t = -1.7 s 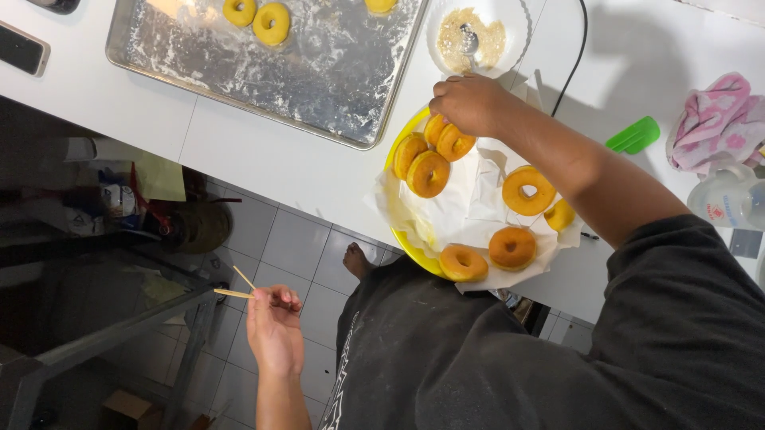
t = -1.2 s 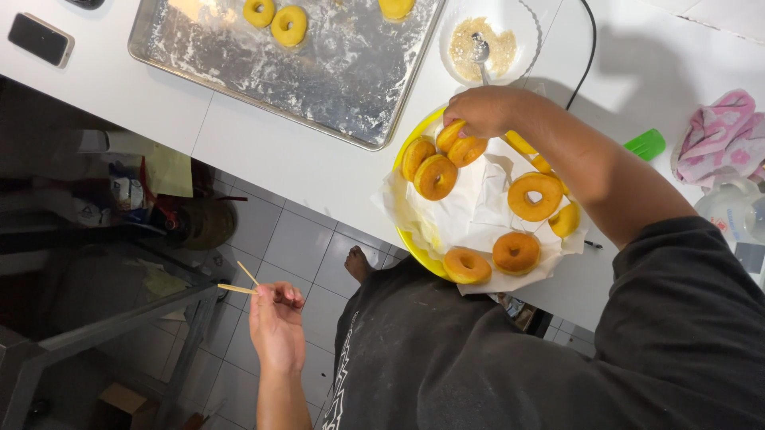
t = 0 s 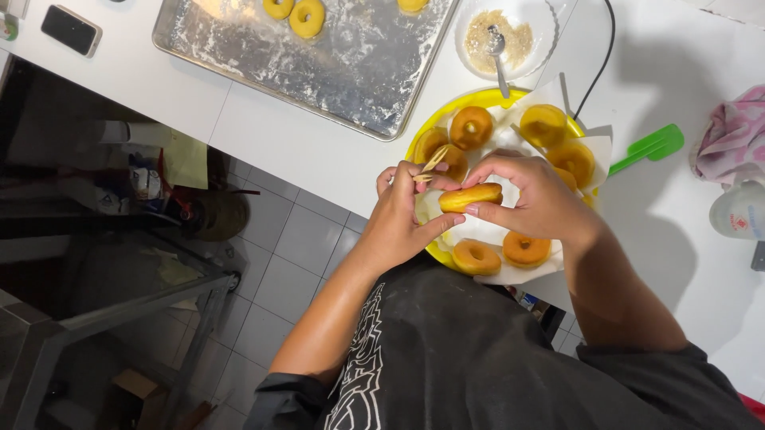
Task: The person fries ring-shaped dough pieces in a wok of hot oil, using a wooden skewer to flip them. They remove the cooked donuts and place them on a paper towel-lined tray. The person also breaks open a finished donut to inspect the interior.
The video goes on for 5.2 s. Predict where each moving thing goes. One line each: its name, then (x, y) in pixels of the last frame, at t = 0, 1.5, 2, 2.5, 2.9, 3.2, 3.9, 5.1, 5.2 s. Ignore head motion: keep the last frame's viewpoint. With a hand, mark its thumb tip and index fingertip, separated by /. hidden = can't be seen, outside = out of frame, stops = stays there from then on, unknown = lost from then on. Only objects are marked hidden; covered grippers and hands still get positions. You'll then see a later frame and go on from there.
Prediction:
golden fried donut: (471, 197) (463, 220) (450, 213) (455, 210) (469, 211) (471, 207) (479, 186) (461, 216) (463, 220)
thin wooden skewer: (434, 160) (388, 188) (400, 202) (368, 243) (319, 219) (301, 202) (290, 187) (383, 169) (384, 167)
split wooden skewer: (424, 177) (372, 205) (390, 228) (359, 270) (305, 244) (288, 225) (278, 209) (364, 179) (366, 180)
left hand: (464, 219)/(423, 197) (456, 237)/(398, 217) (440, 225)/(398, 229) (439, 236)/(381, 255) (415, 227)/(352, 234) (396, 220)/(341, 225) (379, 205)/(330, 211) (438, 217)/(403, 202) (442, 221)/(404, 205)
right hand: (468, 210)/(467, 187) (488, 220)/(491, 210) (461, 217)/(461, 200) (473, 217)/(491, 203) (510, 211)/(533, 193) (530, 210)/(551, 189) (568, 177)/(580, 151) (481, 189)/(495, 165) (489, 190)/(500, 166)

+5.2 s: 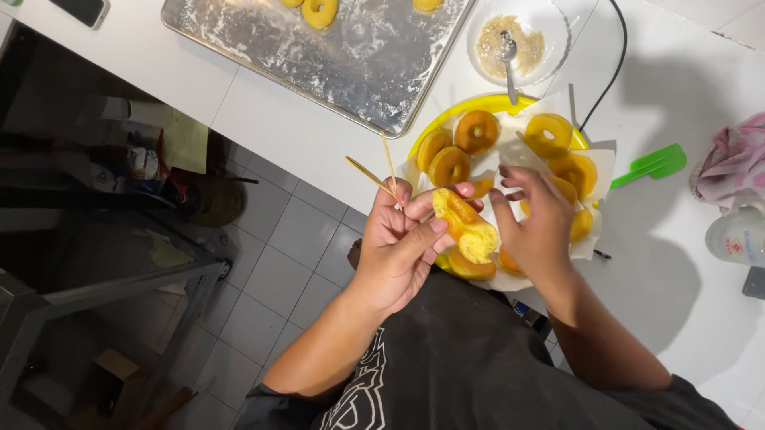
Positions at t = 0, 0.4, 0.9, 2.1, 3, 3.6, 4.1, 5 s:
golden fried donut: (465, 225) (463, 234) (458, 226) (471, 233) (408, 234) (454, 238) (468, 249) (222, 204)
thin wooden skewer: (390, 165) (387, 169) (384, 251) (337, 185) (350, 191) (384, 184) (384, 194) outside
split wooden skewer: (371, 177) (368, 181) (373, 281) (320, 202) (334, 205) (367, 198) (369, 212) outside
left hand: (444, 224)/(407, 205) (442, 229)/(404, 209) (462, 263)/(390, 265) (405, 246)/(362, 226) (393, 237)/(372, 228) (433, 242)/(400, 230) (443, 252)/(398, 232) outside
right hand: (492, 197)/(505, 174) (479, 258)/(483, 231) (470, 241)/(471, 232) (536, 235)/(545, 215) outside (488, 280)/(510, 192) (485, 265)/(486, 231) (241, 216)/(227, 191)

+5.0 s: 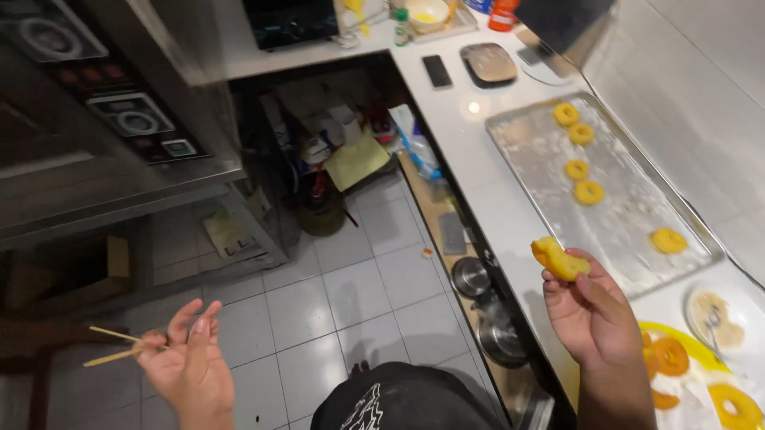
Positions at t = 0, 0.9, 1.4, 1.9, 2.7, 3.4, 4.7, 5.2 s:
golden fried donut: (558, 259) (551, 82) (573, 29) outside outside outside hidden hidden
thin wooden skewer: (117, 334) (165, 201) (254, 108) (250, 66) outside (227, 15) (237, 11) (242, 18)
split wooden skewer: (112, 357) (165, 215) (252, 115) (254, 74) (238, 5) (230, 22) (239, 19) (244, 26)
left hand: (205, 321)/(168, 340) (233, 202)/(201, 212) (307, 115)/(278, 118) (298, 76)/(275, 78) (279, 8)/(255, 8) (276, 30)/(250, 21) (284, 28)/(257, 17) (289, 35)/(264, 26)
right hand: (576, 278)/(568, 255) (560, 94)/(558, 78) (579, 35)/(574, 32) outside outside outside outside outside

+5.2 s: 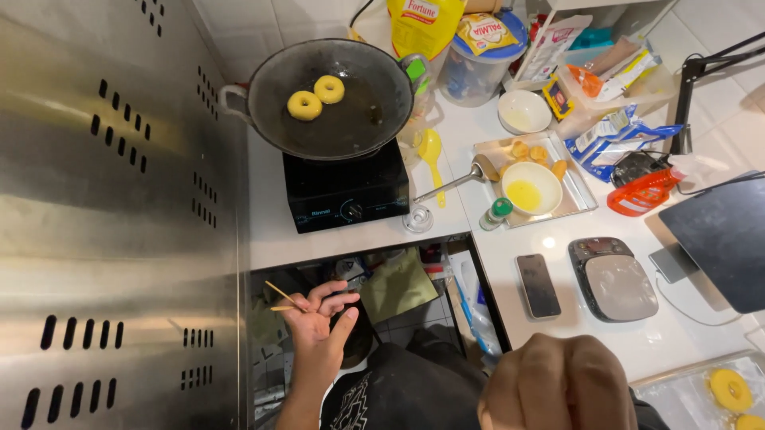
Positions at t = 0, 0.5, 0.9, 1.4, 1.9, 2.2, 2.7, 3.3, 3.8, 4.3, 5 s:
golden fried donut: hidden hidden (654, 411) (519, 320) hidden hidden hidden hidden hidden hidden hidden
thin wooden skewer: (281, 293) (306, 320) (328, 325) (313, 303) (276, 309) (273, 313) (316, 277) (356, 192) (372, 149) (329, 69) (333, 85)
split wooden skewer: (282, 308) (306, 335) (324, 336) (313, 317) (286, 324) (269, 329) (296, 297) (344, 211) (310, 266) (274, 323) (279, 316)
left hand: (349, 311)/(313, 308) (369, 333)/(336, 337) (364, 340)/(352, 347) (354, 319)/(336, 323) (316, 318)/(300, 326) (286, 324)/(296, 327) (321, 289)/(343, 279) (357, 204)/(362, 191) (332, 214)/(319, 184) (288, 295)/(277, 294) (287, 328)/(278, 322)
right hand: (568, 383)/(588, 422) outside outside/(651, 390) (529, 332)/(513, 309) (419, 365)/(441, 394) (411, 328)/(400, 324) (329, 301)/(326, 295) (365, 220)/(364, 218) (389, 148)/(378, 154) (347, 54)/(351, 58) (344, 73)/(342, 82)

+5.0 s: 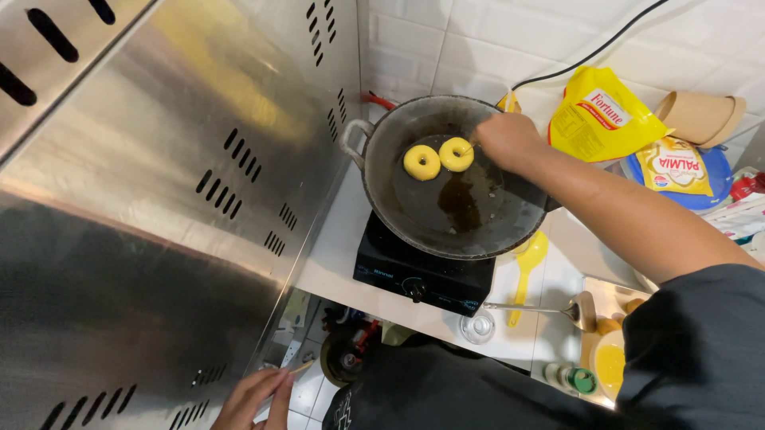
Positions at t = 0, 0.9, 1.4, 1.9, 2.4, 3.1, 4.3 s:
thin wooden skewer: (467, 147) (483, 163) (466, 136) (435, 146) (434, 150) (437, 167) (433, 178)
split wooden skewer: (298, 370) (296, 379) (296, 381) (289, 387) (288, 383) stops
pale yellow dough ring: (422, 162) (422, 162) (422, 162) (426, 155) (427, 156) (424, 174) (409, 195)
pale yellow dough ring: (457, 154) (479, 170) (479, 178) stops
left hand: (298, 389)/(294, 374) (294, 390)/(290, 380) (293, 396)/(291, 389) (290, 409)/(289, 399) (290, 405)/(286, 395) (287, 399)/(280, 391) (283, 394)/(277, 389)
right hand: (485, 141)/(478, 147) (501, 152)/(502, 158) (495, 128)/(492, 132) (461, 132)/(461, 139) (465, 135)/(460, 144) (461, 152)/(450, 157) (447, 170)/(445, 175)

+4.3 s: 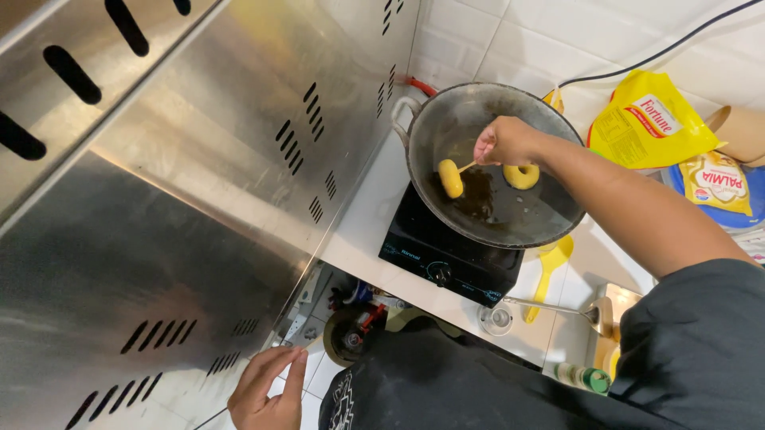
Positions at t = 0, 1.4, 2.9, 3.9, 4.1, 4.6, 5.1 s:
thin wooden skewer: (469, 166) (538, 163) (524, 197) (563, 153) (572, 219) (586, 308) (576, 393)
split wooden skewer: (311, 344) (338, 340) (341, 334) (337, 334) (352, 333) (377, 293) (361, 349)
pale yellow dough ring: (451, 178) (478, 170) stops
pale yellow dough ring: (521, 173) (522, 169) (503, 212) (515, 192) stops
left hand: (308, 356)/(303, 350) (331, 355)/(327, 346) (333, 345)/(330, 337) (327, 344)/(327, 339) (341, 345)/(342, 339) (386, 310)/(379, 309) (361, 335)/(357, 337)
right hand: (484, 160)/(481, 165) (561, 156)/(566, 157) (529, 193)/(528, 197) (598, 159)/(598, 158) (607, 232)/(602, 226) (575, 337)/(579, 326) (560, 409)/(561, 409)

